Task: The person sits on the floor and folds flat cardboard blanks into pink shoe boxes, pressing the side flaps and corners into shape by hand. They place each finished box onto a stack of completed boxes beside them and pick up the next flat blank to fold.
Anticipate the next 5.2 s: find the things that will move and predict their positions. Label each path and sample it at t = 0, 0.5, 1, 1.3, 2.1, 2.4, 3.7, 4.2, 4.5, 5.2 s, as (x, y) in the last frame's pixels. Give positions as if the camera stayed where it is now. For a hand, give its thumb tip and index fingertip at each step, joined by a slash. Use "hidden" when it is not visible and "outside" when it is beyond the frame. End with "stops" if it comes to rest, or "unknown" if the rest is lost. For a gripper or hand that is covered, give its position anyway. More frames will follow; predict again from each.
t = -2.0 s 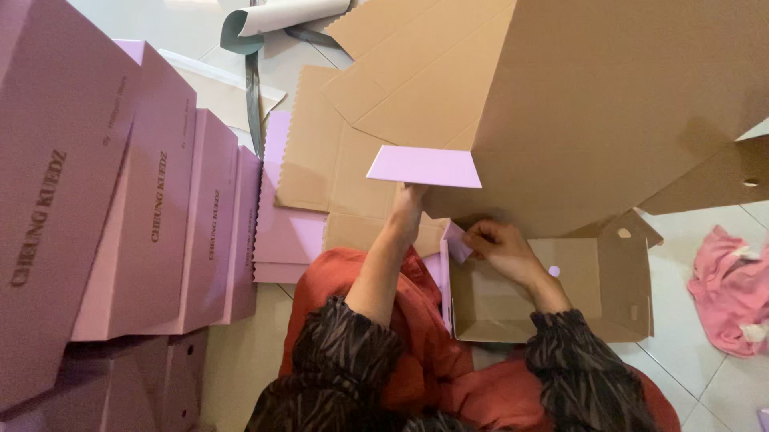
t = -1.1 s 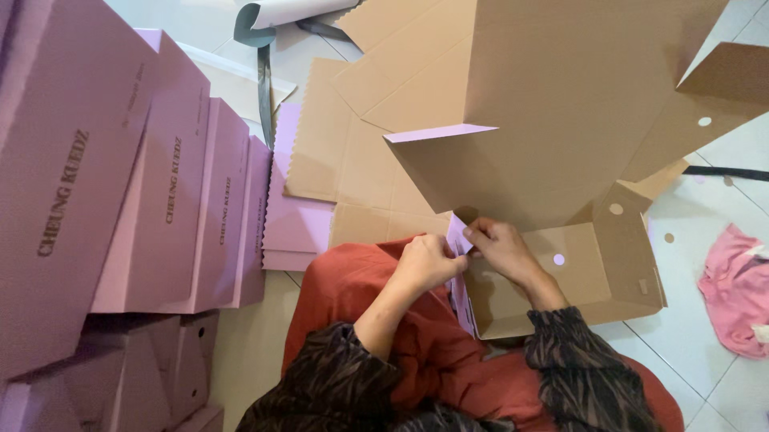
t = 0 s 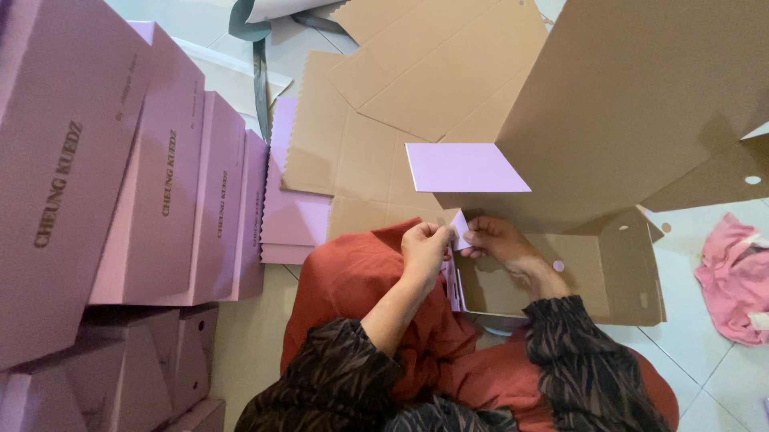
pink cardboard shoe box with open lid: (571, 202) (569, 204) (571, 205) (572, 204) (574, 209) (577, 212) (584, 215) (584, 218) (583, 220) (575, 214)
left hand: (450, 227)/(447, 236) (451, 226)/(443, 241) (454, 228)/(446, 239) (452, 226)/(446, 240) (455, 227)/(446, 239) (457, 225)/(447, 236) (455, 226)/(453, 234) (454, 224)/(460, 231) (454, 228)/(460, 232) (465, 225)/(469, 217)
right hand: (467, 233)/(462, 237) (466, 233)/(460, 235) (468, 222)/(467, 228) (466, 225)/(465, 231) (467, 226)/(466, 235) (469, 221)/(470, 227) (481, 227)/(478, 223) (487, 221)/(474, 222) (485, 232)/(483, 218) (469, 235)/(471, 218)

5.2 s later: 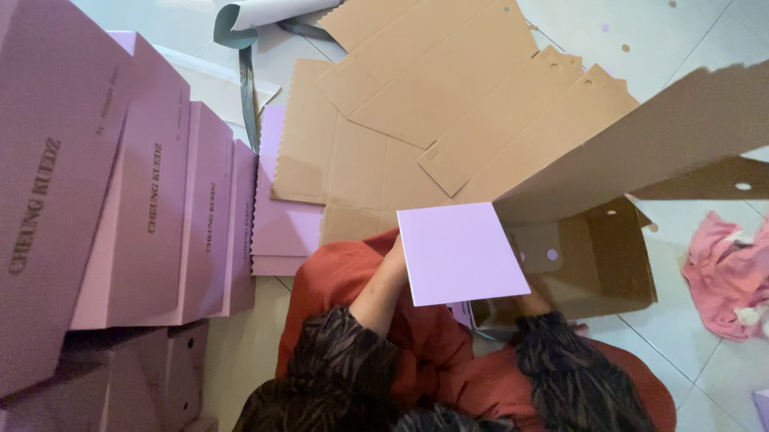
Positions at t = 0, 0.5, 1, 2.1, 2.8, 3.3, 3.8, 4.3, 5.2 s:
pink cardboard shoe box with open lid: (565, 216) (565, 216) (565, 216) (558, 199) (476, 150) (454, 137) (460, 177) (504, 249) (511, 271)
left hand: (457, 230)/(461, 221) (460, 231)/(462, 220) (459, 230)/(459, 220) (444, 210)/(443, 198) (524, 290)/(518, 219) (456, 245)/(472, 224) (436, 282)/(452, 257) (418, 361)/(447, 322) (449, 329)/(453, 310)
right hand: (461, 240)/(463, 222) (467, 240)/(469, 222) (460, 240)/(462, 222) (572, 235)/(585, 223) (527, 212)/(548, 195) (530, 211)/(527, 181) (524, 266)/(548, 198) (506, 393)/(560, 290) (503, 342)/(546, 340)

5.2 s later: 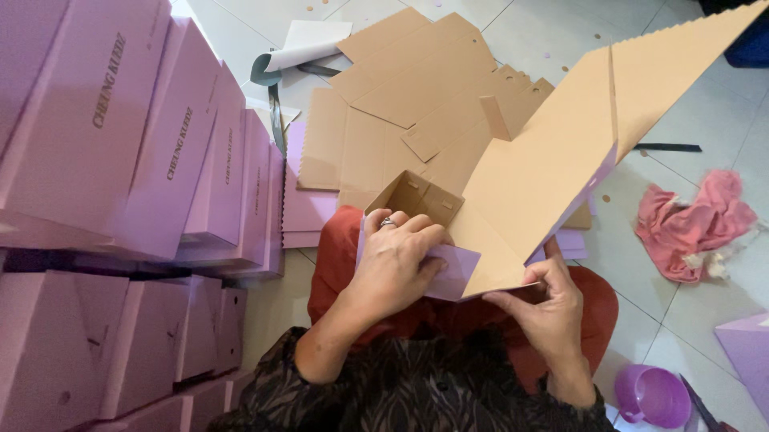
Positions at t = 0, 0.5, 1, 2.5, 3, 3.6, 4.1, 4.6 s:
pink cardboard shoe box with open lid: (487, 222) (494, 216) (453, 217) (485, 227) (494, 224) (443, 181) (391, 204) (390, 253)
left hand: (442, 265)/(443, 247) (450, 279)/(446, 265) (449, 287)/(448, 270) (488, 311)/(506, 303) (500, 325)/(513, 319) (471, 264)/(460, 246) (476, 260)/(466, 253) (489, 262)/(482, 256)
right hand: (490, 290)/(524, 282) (520, 267)/(548, 266) (503, 279)/(499, 252) (514, 265)/(527, 224) (531, 276)/(546, 233) (515, 233)/(509, 224) (505, 212)/(515, 200) (475, 279)/(466, 275)

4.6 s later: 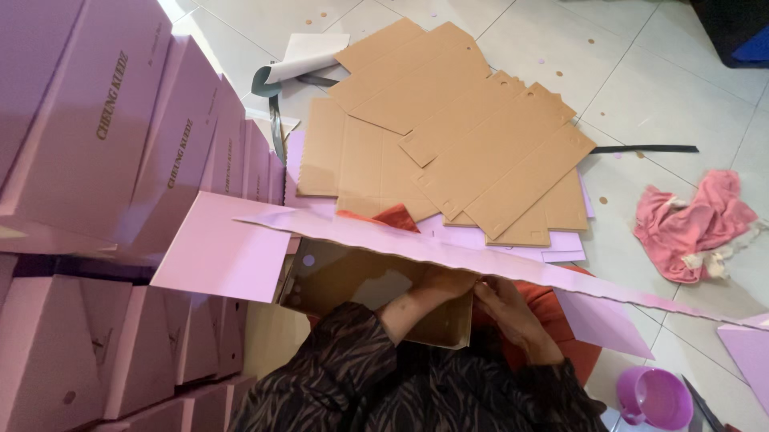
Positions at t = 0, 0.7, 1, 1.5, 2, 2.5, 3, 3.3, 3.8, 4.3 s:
pink cardboard shoe box with open lid: (390, 258) (404, 223) (410, 214) (411, 219) (400, 228) (399, 230) (401, 230) (396, 233) stops
left hand: (489, 265)/(481, 260) (476, 268)/(461, 276) (468, 272)/(459, 280) (463, 285)/(456, 286) (464, 288)/(453, 287) (462, 284)/(455, 284) (460, 288)/(452, 293) (457, 284)/(451, 284) (450, 285)/(450, 284) (458, 285)/(451, 294)
right hand: (475, 283)/(466, 279) (475, 283)/(468, 281) (475, 283)/(467, 289) (478, 286)/(467, 287) (473, 289)/(464, 293) stops

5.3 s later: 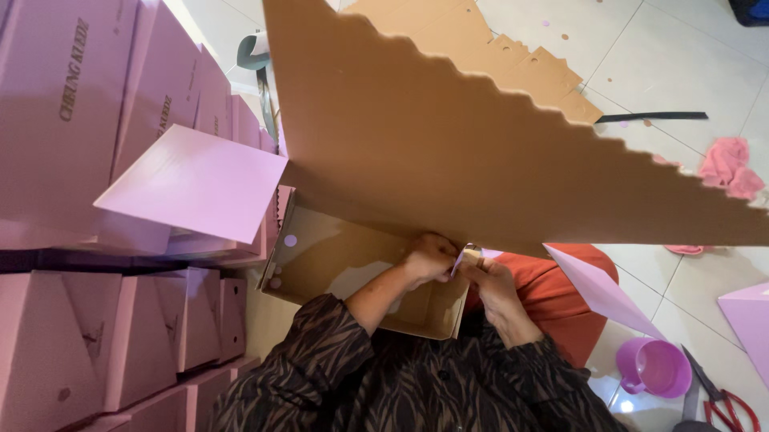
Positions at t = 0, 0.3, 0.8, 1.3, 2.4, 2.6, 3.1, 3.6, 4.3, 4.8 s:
pink cardboard shoe box with open lid: (390, 216) (386, 218) (389, 208) (399, 205) (435, 199) (440, 200) (432, 199) (420, 201) (411, 207) (409, 208)
left hand: (457, 261)/(458, 263) (453, 258)/(453, 252) (456, 258)/(455, 256) (458, 259)/(451, 267) (477, 260)/(460, 260) (479, 261)/(458, 274) (487, 263)/(464, 272) (476, 270)/(461, 271) (468, 289)/(457, 289) (470, 289)/(463, 280)
right hand: (462, 262)/(458, 264) (462, 258)/(458, 262) (461, 263)/(460, 266) (464, 265)/(460, 266) (476, 245)/(471, 264) (473, 244)/(466, 263) (466, 268)/(461, 267) (459, 271)/(453, 260) (463, 290)/(463, 287) (463, 297)/(464, 289)

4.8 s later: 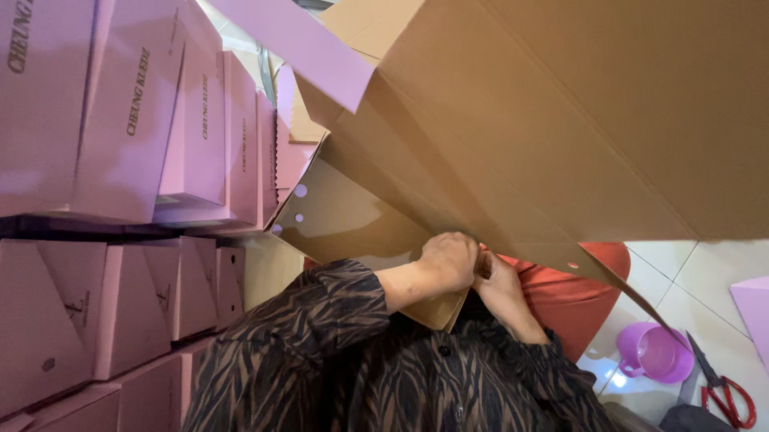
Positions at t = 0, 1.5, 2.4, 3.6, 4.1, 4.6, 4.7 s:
pink cardboard shoe box with open lid: (415, 180) (412, 204) (412, 208) (479, 127) (495, 94) (502, 99) (503, 102)
left hand: (472, 265)/(467, 256) (466, 259)/(456, 261) (463, 261)/(446, 267) (398, 119)/(381, 97) (380, 115)/(378, 90) (400, 120)/(389, 86) (404, 124)/(391, 87)
right hand: (465, 273)/(467, 265) (468, 268)/(466, 264) (465, 267)/(464, 265) (565, 131)/(576, 114) (570, 123)/(570, 146) (583, 127)/(583, 138) (585, 126)/(583, 136)

